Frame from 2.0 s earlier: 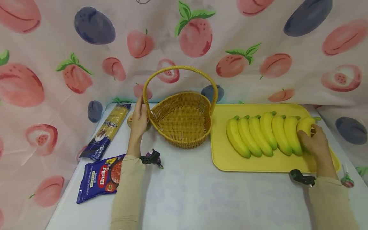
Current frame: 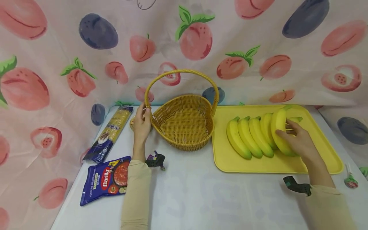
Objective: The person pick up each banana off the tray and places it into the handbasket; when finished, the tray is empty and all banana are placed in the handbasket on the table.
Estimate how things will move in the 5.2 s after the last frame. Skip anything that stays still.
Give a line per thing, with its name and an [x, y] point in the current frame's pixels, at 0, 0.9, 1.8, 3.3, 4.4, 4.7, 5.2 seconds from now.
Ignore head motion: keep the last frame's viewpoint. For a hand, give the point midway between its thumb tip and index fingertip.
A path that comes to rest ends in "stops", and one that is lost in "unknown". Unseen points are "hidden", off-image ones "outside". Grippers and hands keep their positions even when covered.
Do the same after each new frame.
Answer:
yellow banana: [279, 132] [246, 134] [211, 134] [171, 125] [169, 129] stops
right hand: [281, 125] [249, 128] [212, 129] [173, 121] [171, 127] [174, 121] [182, 117]

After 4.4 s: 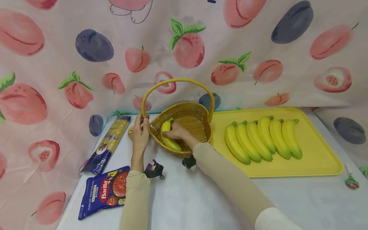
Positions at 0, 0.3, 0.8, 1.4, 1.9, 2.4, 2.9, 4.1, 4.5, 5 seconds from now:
right hand: [168, 134] [171, 128] [179, 124] [197, 123] [218, 123] [239, 125] [259, 125] [291, 133] [291, 134] [292, 129]

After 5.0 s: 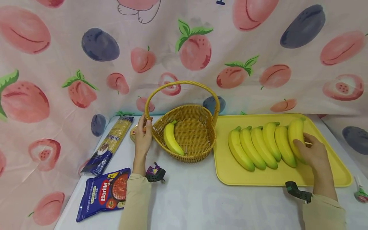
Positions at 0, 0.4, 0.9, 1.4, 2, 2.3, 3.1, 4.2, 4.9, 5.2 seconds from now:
yellow banana: [296, 138] [292, 136] [275, 135] [250, 137] [225, 141] [212, 137] [189, 125] [181, 135] stops
right hand: [300, 135] [297, 132] [278, 131] [254, 136] [229, 142] [215, 137] [190, 121] [180, 131] [181, 130] [181, 127]

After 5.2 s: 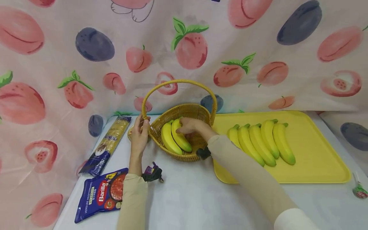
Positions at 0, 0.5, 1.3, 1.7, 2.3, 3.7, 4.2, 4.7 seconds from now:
yellow banana: [281, 142] [281, 142] [281, 142] [281, 142] hidden [282, 141] [274, 137] [256, 139]
right hand: [179, 126] [184, 128] [206, 127] [225, 129] [258, 124] [284, 134] [274, 129] [256, 132]

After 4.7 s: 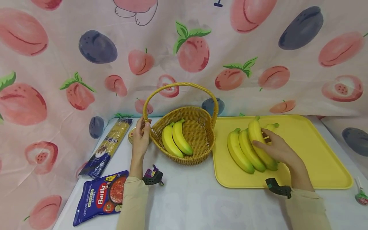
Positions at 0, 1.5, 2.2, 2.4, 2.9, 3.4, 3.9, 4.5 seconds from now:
yellow banana: [258, 142] [212, 148] [201, 137] [199, 133] [192, 130] [189, 129] [190, 132] [188, 136]
right hand: [257, 135] [212, 147] [200, 130] [199, 125] [191, 122] [189, 122] [189, 125] [188, 129]

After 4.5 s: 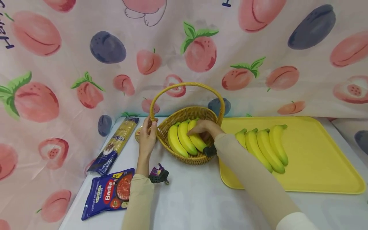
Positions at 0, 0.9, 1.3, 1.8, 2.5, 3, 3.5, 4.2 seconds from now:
right hand: [194, 128] [195, 119] [197, 124] [203, 127] [219, 132] [245, 132] [272, 131] [284, 136]

